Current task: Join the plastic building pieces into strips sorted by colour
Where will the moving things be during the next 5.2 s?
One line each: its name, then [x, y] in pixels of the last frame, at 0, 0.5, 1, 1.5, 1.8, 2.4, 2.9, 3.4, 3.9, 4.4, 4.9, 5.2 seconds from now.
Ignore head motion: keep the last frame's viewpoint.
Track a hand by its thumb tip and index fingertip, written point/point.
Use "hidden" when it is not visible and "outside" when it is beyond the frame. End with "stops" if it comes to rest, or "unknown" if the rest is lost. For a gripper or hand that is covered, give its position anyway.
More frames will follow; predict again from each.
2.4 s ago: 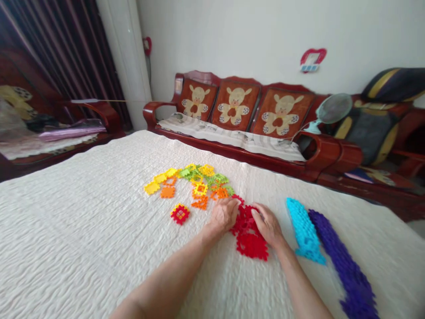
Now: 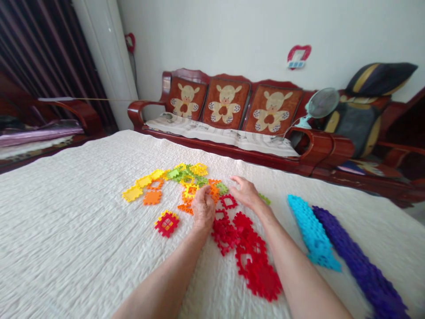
green window tile: [222, 189] [224, 187] [250, 191] [260, 199] [253, 199] [255, 204] [266, 198] [267, 199] [268, 197] [267, 195] stops
right hand: [233, 188]/[230, 178] [230, 188]/[225, 179] [252, 187]/[245, 185] [260, 191]/[257, 185] [248, 202]/[249, 193] [255, 211]/[252, 195] [263, 201]/[266, 191] [266, 204]/[267, 198] [271, 205]/[266, 198] [273, 205]/[265, 198] [274, 203]/[267, 196] [275, 201]/[267, 195]

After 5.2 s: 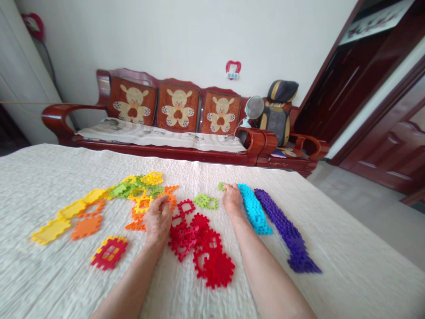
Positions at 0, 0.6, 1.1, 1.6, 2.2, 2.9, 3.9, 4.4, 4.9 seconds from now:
green square tile: [202, 200] [202, 200] [202, 200] [200, 200] [220, 183] [222, 187] stops
right hand: [228, 193]/[222, 189] [218, 193]/[213, 190] [217, 193]/[212, 190] [199, 207]/[197, 195] [216, 187]/[220, 179] [222, 190]/[223, 183] [229, 191]/[222, 188] [226, 190]/[219, 183] [215, 208]/[207, 201]

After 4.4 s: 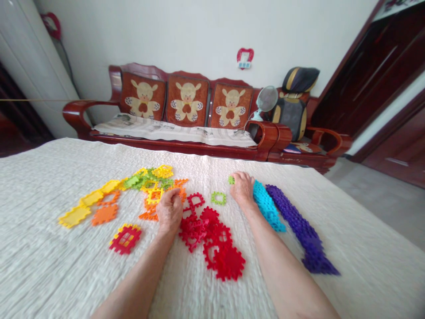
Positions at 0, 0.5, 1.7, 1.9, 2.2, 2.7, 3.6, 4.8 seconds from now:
green frame tile: [219, 198] [219, 198] [229, 188] [235, 179] stops
bunch of green building pieces: [139, 180] [139, 180] [139, 180] [139, 180] [139, 180] [139, 180] [139, 180] [152, 176]
left hand: [176, 196]/[180, 191] [176, 197]/[181, 191] [177, 196]/[180, 191] [177, 196]/[181, 191] [177, 196]/[180, 191] [176, 197]/[182, 190] [159, 188]/[164, 178] [147, 194]/[157, 177]
right hand: [236, 185]/[229, 178] [225, 203]/[217, 195] [230, 195]/[225, 183] [237, 183]/[233, 175] [236, 183]/[233, 174] [231, 205]/[224, 200] [235, 215]/[227, 206] [234, 215]/[226, 206]

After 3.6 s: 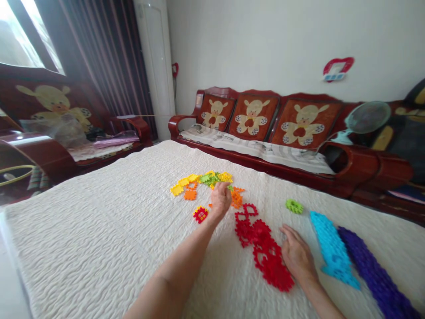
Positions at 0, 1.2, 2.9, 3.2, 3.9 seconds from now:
bunch of green building pieces: [210, 179] [217, 179] hidden [255, 203] [255, 203]
yellow frame tile: [219, 194] [219, 194] hidden hidden [234, 222]
left hand: [224, 190]/[230, 184] [212, 191]/[220, 180] unknown

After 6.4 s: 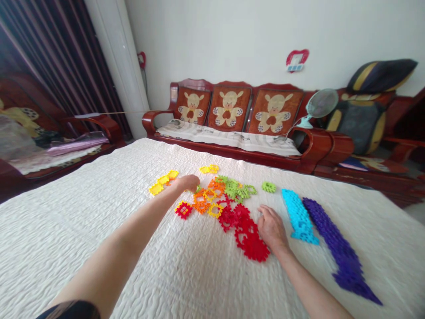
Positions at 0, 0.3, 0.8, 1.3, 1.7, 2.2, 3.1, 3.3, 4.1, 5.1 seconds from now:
green frame tile: [197, 189] [195, 189] [221, 181] hidden hidden hidden hidden hidden hidden hidden
left hand: [193, 190]/[199, 187] [193, 185]/[196, 183] [217, 183]/[218, 176] [182, 217]/[190, 212] [178, 232]/[185, 225] [178, 231]/[185, 224] [178, 233]/[184, 229] [178, 233]/[185, 229] [177, 231]/[182, 225] [218, 216]/[217, 211]
right hand: [263, 216]/[257, 209] [263, 216]/[257, 209] [263, 217]/[256, 209] [275, 242]/[266, 223] [289, 296]/[277, 273] [287, 299]/[278, 277] [283, 293]/[275, 281] [282, 292]/[274, 279] [279, 294]/[274, 276] [278, 293]/[272, 274]

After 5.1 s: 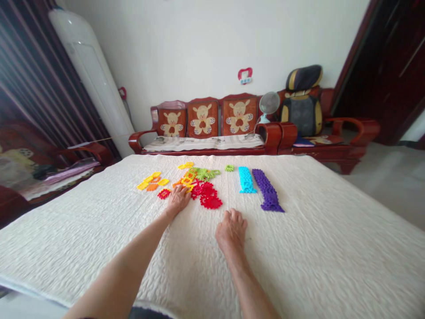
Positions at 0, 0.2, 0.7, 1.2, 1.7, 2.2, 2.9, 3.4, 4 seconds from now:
bunch of yellow tiles: [147, 183] [147, 183] [147, 183] [147, 183] [144, 183] [152, 178] [159, 176] [166, 177] [170, 187]
left hand: [191, 192]/[191, 190] [188, 195]/[190, 194] [174, 181]/[174, 180] [163, 185]/[162, 187] [155, 178]/[156, 177] [154, 177]/[154, 181] [161, 174]/[159, 174] [167, 178]/[169, 178] [169, 173]/[171, 177]
right hand: [226, 221]/[225, 215] [226, 221]/[225, 215] [226, 221]/[224, 215] [225, 222]/[225, 214] [226, 222]/[225, 214] [226, 225]/[224, 214] [226, 221]/[224, 214] [225, 222]/[224, 213] [214, 196]/[213, 190]

